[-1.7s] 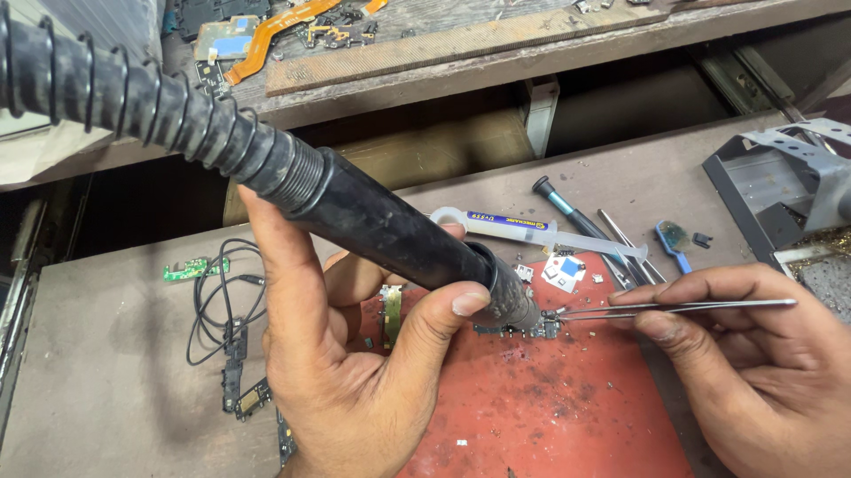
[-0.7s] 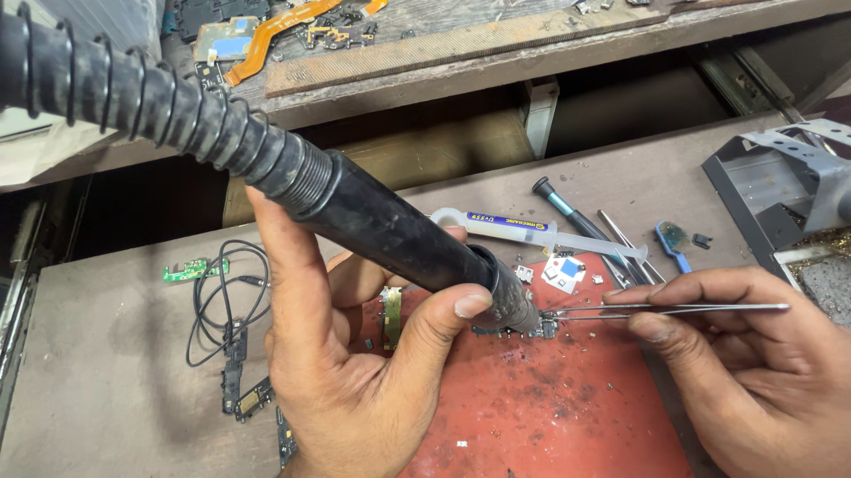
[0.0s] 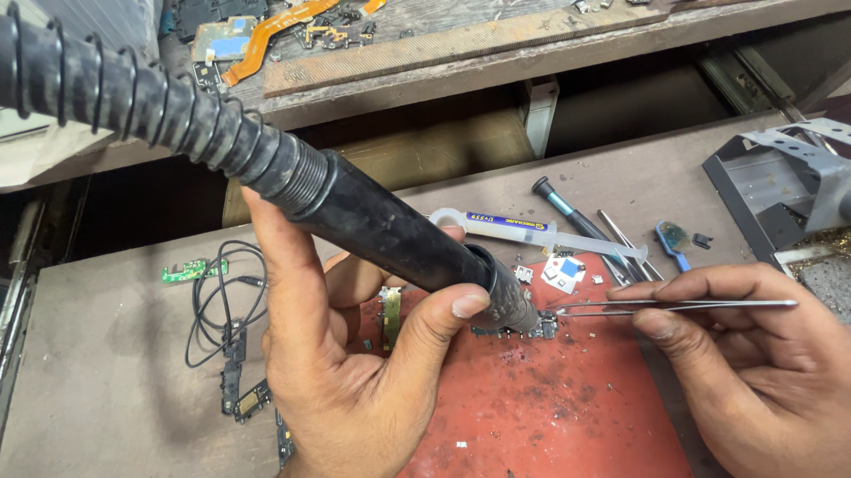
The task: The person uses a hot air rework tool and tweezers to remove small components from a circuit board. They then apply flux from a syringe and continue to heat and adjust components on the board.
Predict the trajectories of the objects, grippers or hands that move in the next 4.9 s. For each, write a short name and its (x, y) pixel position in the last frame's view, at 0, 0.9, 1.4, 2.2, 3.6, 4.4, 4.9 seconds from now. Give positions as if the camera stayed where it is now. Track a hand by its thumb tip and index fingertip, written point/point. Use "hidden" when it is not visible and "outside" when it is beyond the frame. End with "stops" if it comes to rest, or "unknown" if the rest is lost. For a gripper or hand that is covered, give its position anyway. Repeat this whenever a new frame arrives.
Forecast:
metal tweezers: (675, 307) (666, 310) (678, 309) (661, 312) (728, 294) (682, 311) (680, 312)
right hand: (660, 316)/(667, 294) (650, 323)/(658, 299) (658, 319)/(672, 298) (647, 324)/(653, 299) (691, 297)/(719, 275) (662, 319)/(671, 301) (663, 322)/(673, 300)

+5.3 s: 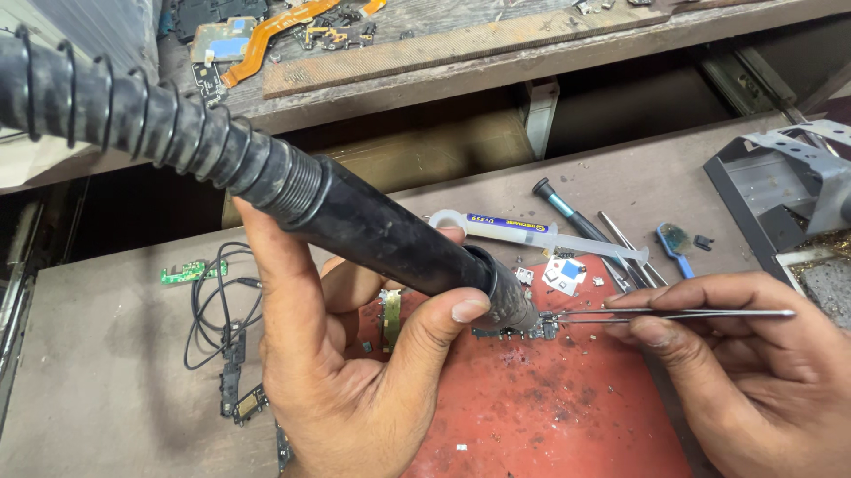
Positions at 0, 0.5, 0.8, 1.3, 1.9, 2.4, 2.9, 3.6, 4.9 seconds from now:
metal tweezers: (673, 315) (671, 313) (674, 311) (681, 307) (682, 307) (723, 305) (733, 304) (705, 304) (662, 332)
left hand: (467, 290)/(242, 171) (474, 292)/(250, 175) (471, 289)/(248, 173) (469, 292)/(249, 179) (469, 293)/(252, 178) (467, 289)/(238, 172) (464, 287)/(233, 174) (462, 295)/(237, 189) (464, 283)/(240, 161)
right hand: (656, 328)/(664, 302) (652, 323)/(663, 297) (653, 318)/(665, 295) (663, 316)/(676, 293) (664, 316)/(674, 294) (707, 302)/(737, 287) (714, 302)/(743, 281) (677, 307)/(685, 283) (649, 344)/(655, 314)

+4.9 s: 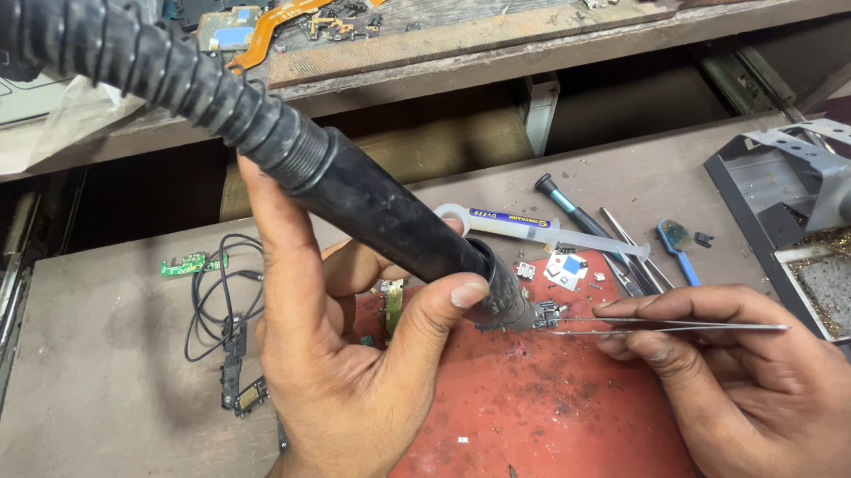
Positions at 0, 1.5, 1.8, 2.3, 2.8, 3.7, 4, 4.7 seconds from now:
black hot air rework gun: (391, 220) (386, 222) (385, 220) (386, 220) (385, 220) (353, 216) stops
metal tweezers: (665, 327) (727, 302) (728, 305) (735, 314) (745, 310) (686, 295) (653, 306) (629, 318)
left hand: (467, 271)/(245, 145) (466, 269)/(241, 142) (464, 270)/(234, 140) (464, 271)/(239, 148) (466, 272)/(241, 147) (431, 263)/(196, 145) (429, 258)/(198, 134) (434, 260)/(208, 136)
right hand: (652, 338)/(658, 308) (706, 300)/(724, 282) (698, 304)/(714, 282) (695, 307)/(712, 284) (708, 308)/(746, 279) (655, 309)/(662, 282) (631, 320)/(634, 290) (622, 329)/(620, 308)

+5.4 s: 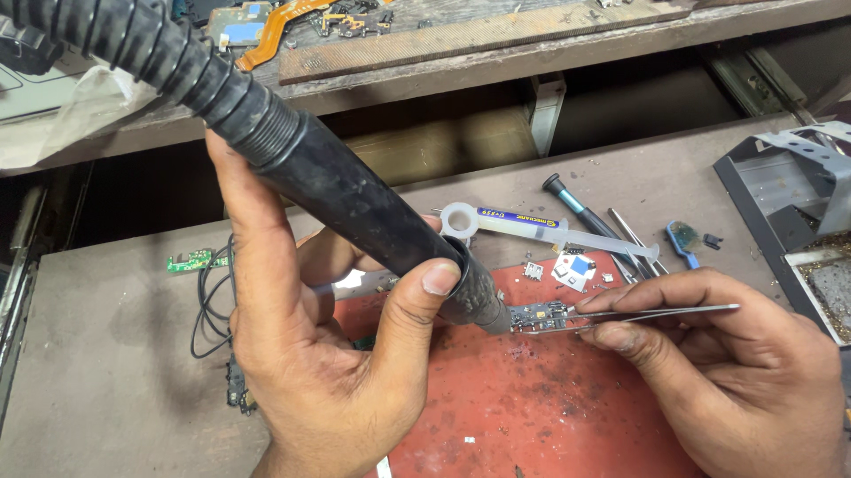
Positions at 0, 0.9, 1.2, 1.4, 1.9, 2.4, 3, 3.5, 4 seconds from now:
metal tweezers: (632, 316) (633, 315) (638, 315) (640, 313) (649, 313) (648, 313) (672, 294) (667, 289) (691, 309)
left hand: (440, 254)/(219, 129) (434, 255)/(213, 131) (438, 253)/(218, 125) (435, 251)/(221, 129) (437, 246)/(210, 121) (440, 248)/(205, 126) stops
right hand: (620, 326)/(623, 302) (621, 325)/(625, 301) (622, 324)/(626, 299) (625, 326)/(630, 298) (629, 322)/(636, 300) (629, 318)/(635, 297) (652, 302)/(670, 280) (647, 300)/(660, 272) (655, 306)/(684, 274)

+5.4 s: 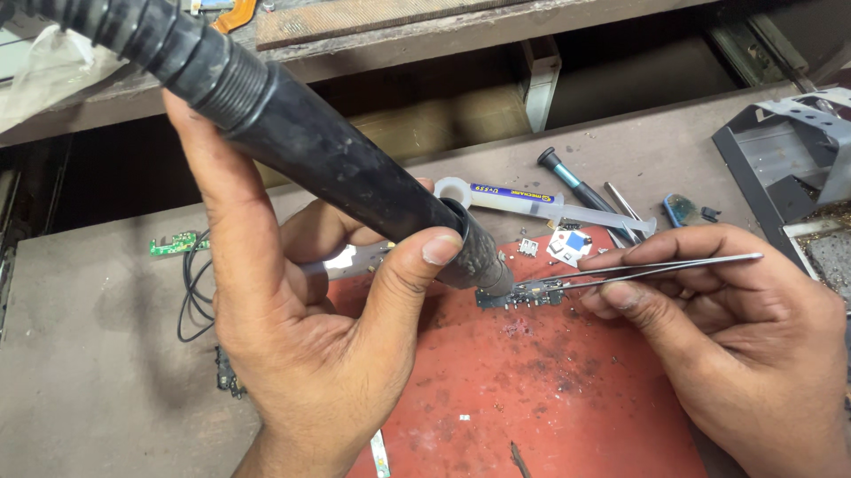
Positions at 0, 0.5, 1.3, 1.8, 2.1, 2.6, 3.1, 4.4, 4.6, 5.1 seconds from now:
black hot air rework gun: (346, 167) (344, 168) (349, 170) (351, 168) (349, 168) (351, 169) (353, 170) (358, 172) (365, 172) (357, 173)
metal tweezers: (641, 271) (636, 272) (634, 274) (653, 272) (684, 255) (663, 268) (674, 284) (651, 277) stops
left hand: (435, 235)/(184, 111) (438, 230)/(175, 99) (439, 232)/(180, 102) (443, 227)/(176, 96) (438, 233)/(182, 102) (436, 238)/(192, 115) (444, 225)/(179, 89) (447, 231)/(188, 101) (451, 225)/(193, 88) (446, 224)/(183, 89)
right hand: (628, 284)/(631, 254) (623, 287)/(626, 257) (623, 290)/(625, 257) (635, 284)/(642, 257) (660, 263)/(682, 239) (638, 279)/(649, 252) (643, 293)/(665, 260) (635, 290)/(644, 257) (636, 287)/(645, 254) (630, 290)/(637, 259)

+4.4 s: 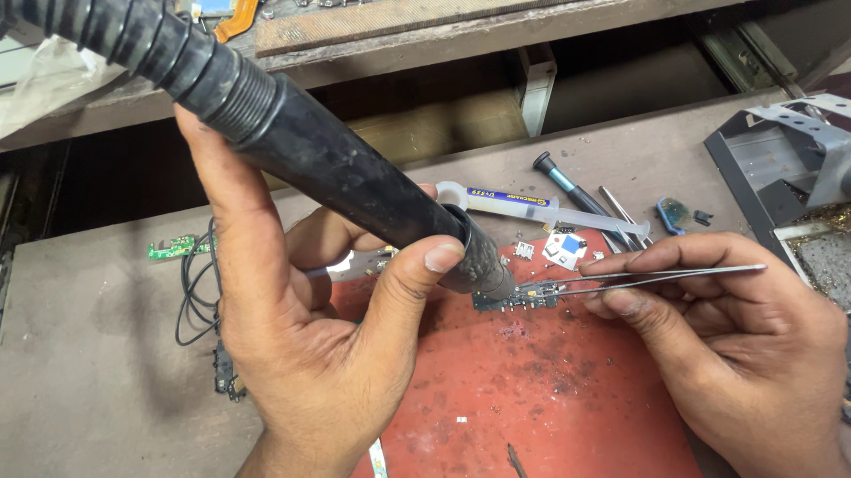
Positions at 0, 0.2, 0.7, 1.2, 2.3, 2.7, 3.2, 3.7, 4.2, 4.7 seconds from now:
metal tweezers: (645, 278) (647, 277) (643, 277) (636, 276) (633, 276) (636, 277) (671, 259) (656, 275) (664, 289) (683, 272)
right hand: (629, 291)/(637, 258) (629, 287)/(638, 255) (623, 291)/(630, 259) (621, 289)/(628, 258) (618, 291)/(623, 256) (619, 287)/(626, 255) (649, 270)/(671, 242) (630, 284)/(644, 255) (630, 299)/(645, 269) (649, 281)/(675, 250)

